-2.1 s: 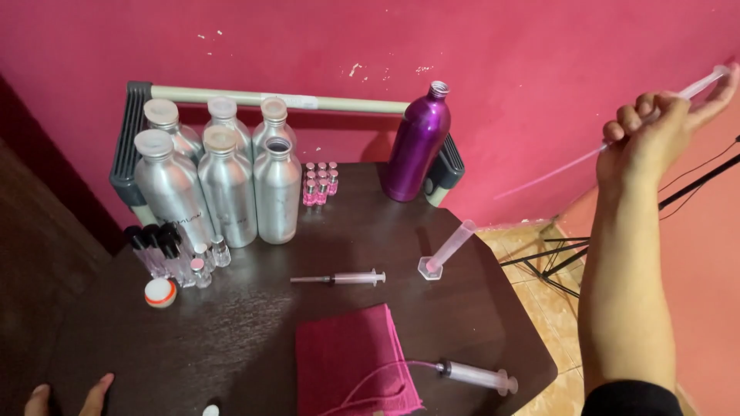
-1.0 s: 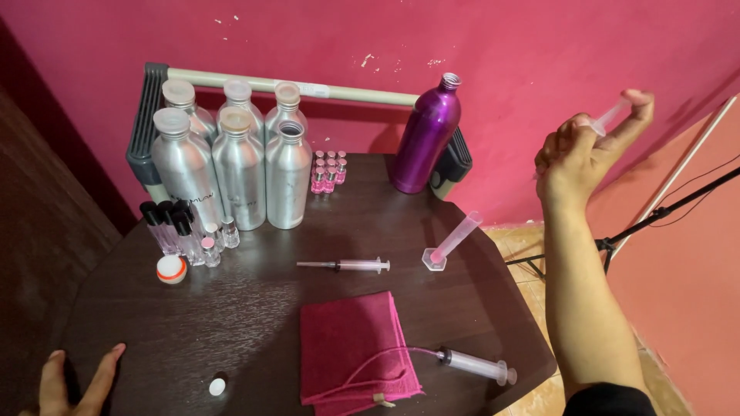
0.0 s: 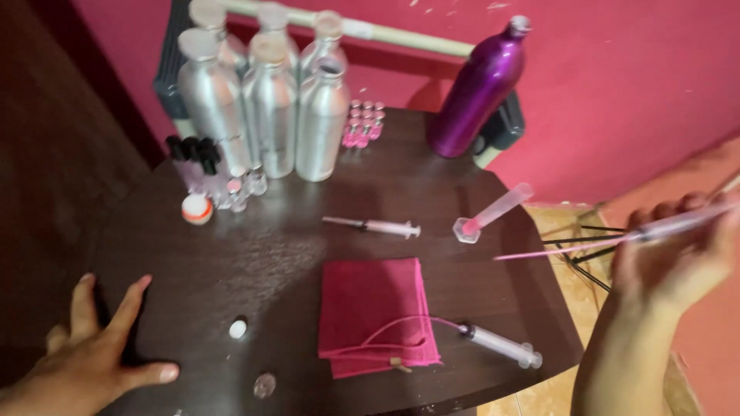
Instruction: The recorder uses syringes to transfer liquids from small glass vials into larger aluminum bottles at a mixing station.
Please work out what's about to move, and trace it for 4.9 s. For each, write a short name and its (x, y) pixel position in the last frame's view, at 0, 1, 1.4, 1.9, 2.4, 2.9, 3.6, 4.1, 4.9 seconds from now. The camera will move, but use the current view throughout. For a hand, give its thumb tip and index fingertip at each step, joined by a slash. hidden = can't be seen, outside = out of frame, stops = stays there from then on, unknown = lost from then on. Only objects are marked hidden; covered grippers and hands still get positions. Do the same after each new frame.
syringe with straight pink tube: (671, 225) (462, 278) stops
large syringe with curved tube: (499, 344) (499, 344) (499, 344) (504, 345) (568, 412) stops
small open glass vial: (265, 385) (265, 385) (265, 385) (286, 373) (384, 318) (382, 305) stops
plastic graduated cylinder: (495, 211) (495, 211) (495, 211) (495, 211) (497, 201) (477, 268) (452, 288) stops
left hand: (171, 373)/(140, 286) (171, 361)/(147, 294) outside/(247, 346) (301, 379)/(295, 346) (388, 331)/(387, 286) (387, 323)/(391, 291) (392, 323)/(395, 292) stops
right hand: (733, 210)/(716, 194) (476, 280)/(476, 256) (493, 315)/(494, 278) (477, 311)/(476, 284) (479, 213)/(505, 189) (470, 265)/(479, 248) (451, 276)/(449, 267) stops

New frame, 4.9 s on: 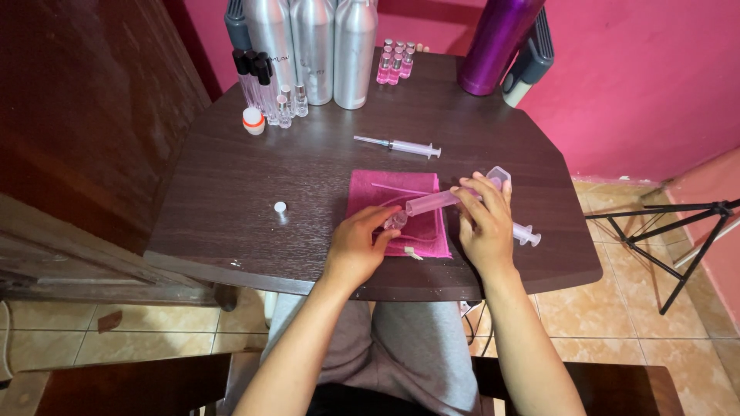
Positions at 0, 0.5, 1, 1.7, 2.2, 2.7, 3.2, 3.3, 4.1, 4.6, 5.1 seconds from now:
plastic graduated cylinder: (451, 196) (451, 196) (451, 197) (452, 197) (452, 195) (452, 196) (480, 172) (501, 148) (500, 132) stops
syringe with needle: (410, 148) (410, 148) (410, 148) (410, 148) (410, 148) (410, 148) (410, 148) (410, 148) (410, 148) (444, 164) (447, 315)
clear needle cap: (368, 140) (368, 140) (368, 140) (368, 140) (368, 140) (368, 140) (368, 140) (368, 140) (368, 140) (390, 127) (386, 313)
left hand: (401, 232)/(402, 209) (401, 231)/(401, 208) (401, 231)/(402, 209) (401, 232)/(401, 210) (401, 231)/(401, 209) (403, 233)/(403, 209) (402, 236)/(401, 211) (403, 236)/(401, 212) (397, 239)/(397, 212) (370, 244)/(360, 211) (367, 326)/(375, 309)
right hand: (458, 198)/(451, 188) (459, 199)/(450, 188) (460, 200)/(452, 190) (461, 199)/(451, 190) (463, 198)/(452, 189) (459, 199)/(451, 189) (479, 180)/(485, 163) (492, 165)/(506, 145) (450, 154)/(460, 131) (449, 190)/(449, 173) (460, 332)/(462, 310)

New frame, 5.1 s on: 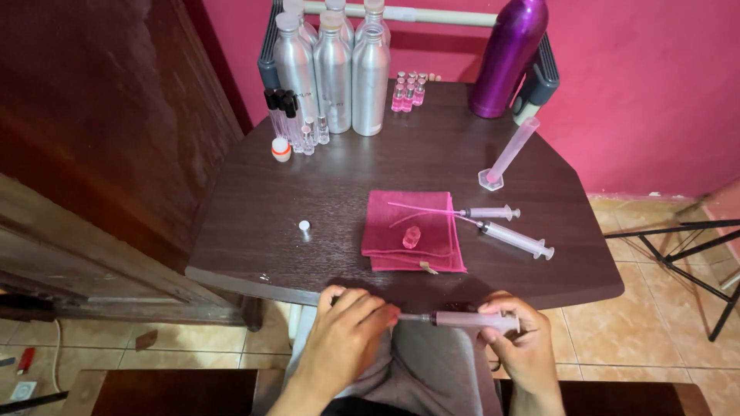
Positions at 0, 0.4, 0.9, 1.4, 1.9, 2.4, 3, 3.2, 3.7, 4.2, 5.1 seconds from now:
syringe with needle: (468, 320) (665, 319) (560, 278) (529, 207) (473, 186) (461, 182) (458, 185) (458, 184) (456, 185) (452, 185) (448, 188)
clear needle cap: (409, 317) (372, 226) (386, 215) stops
left hand: (391, 327)/(399, 311) (359, 242)/(363, 238) (373, 238)/(365, 202) (374, 251)/(368, 213) (377, 253)/(372, 218) (375, 254)/(372, 220) (375, 254)/(372, 220) (372, 253)/(373, 220) (370, 253)/(373, 221) (369, 256)/(371, 224) (370, 260)/(371, 227)
right hand: (482, 337)/(483, 316) (676, 318)/(661, 297) (587, 276)/(582, 260) (581, 200)/(558, 192) (518, 166)/(491, 166) (496, 165)/(471, 167) (489, 166)/(464, 171) (490, 165)/(463, 172) (491, 165)/(460, 175) (485, 168)/(452, 180) (478, 170)/(448, 185)

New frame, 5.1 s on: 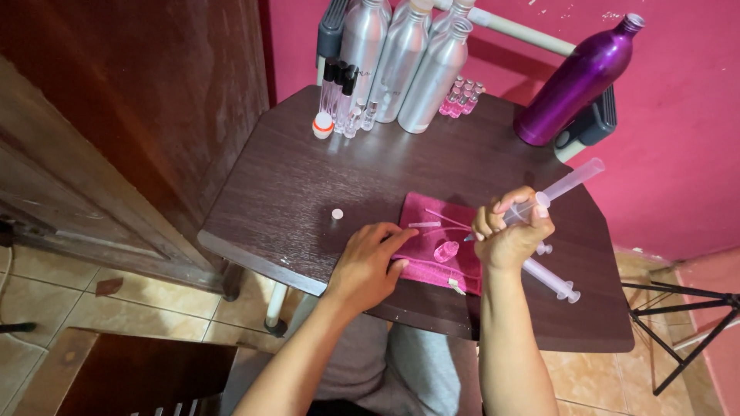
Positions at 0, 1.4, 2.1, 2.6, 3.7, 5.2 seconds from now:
syringe with needle: (515, 215) (516, 215) (517, 217) (625, 255) (666, 142) (556, 254)
left hand: (403, 266)/(413, 234) (406, 266)/(415, 236) (406, 266)/(415, 238) (405, 269)/(417, 240) (401, 271)/(413, 242) (408, 251)/(412, 225)
right hand: (547, 204)/(506, 210) (546, 207)/(505, 213) (549, 209)/(506, 213) (672, 272)/(654, 253) (737, 130)/(669, 136) (593, 255)/(586, 248)

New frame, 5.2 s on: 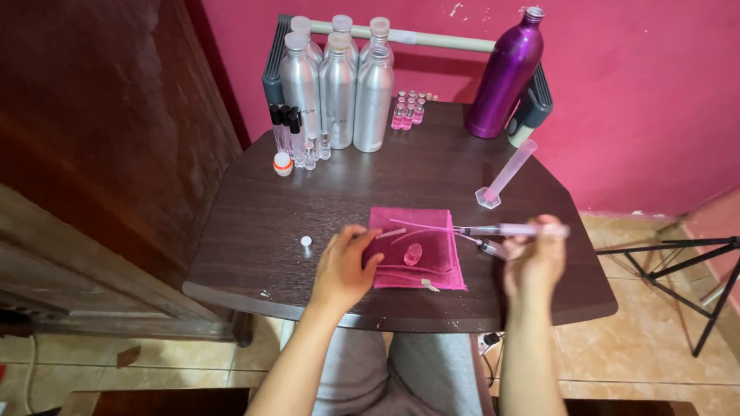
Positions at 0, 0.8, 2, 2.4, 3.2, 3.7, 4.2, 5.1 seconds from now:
syringe with needle: (523, 230) (493, 230) (479, 224) (466, 222) (432, 213) stops
left hand: (380, 258)/(379, 233) (383, 233)/(385, 227) (382, 233)/(385, 222) (384, 230)/(387, 217) (428, 236)/(425, 227) (427, 235)/(426, 223) (428, 234)/(428, 220) (424, 234)/(425, 225)
right hand: (556, 223)/(548, 218) (514, 229)/(528, 222) (498, 212)/(508, 201) (476, 212)/(484, 199) (439, 209)/(442, 196) (434, 203)/(439, 201) (439, 200)/(445, 194) (440, 195)/(447, 190)

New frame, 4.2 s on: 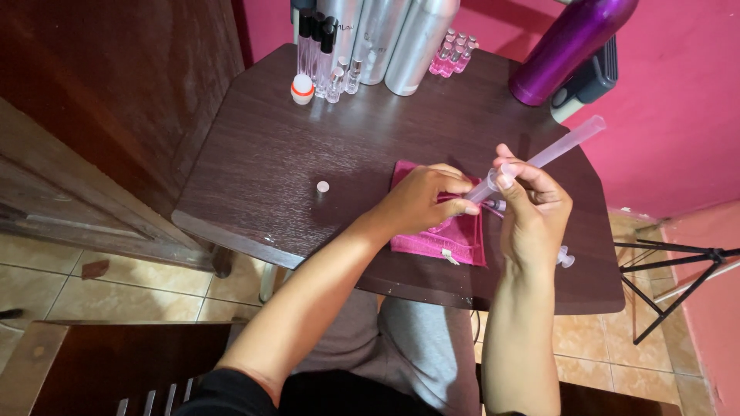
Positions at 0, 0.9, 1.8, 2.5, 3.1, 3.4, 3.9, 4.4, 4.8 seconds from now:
right hand: (497, 177)/(504, 172) (499, 172)/(508, 168) (500, 169)/(511, 165) (503, 171)/(513, 164) (508, 169)/(518, 163) (510, 168)/(520, 161) (513, 166)/(522, 162) stops

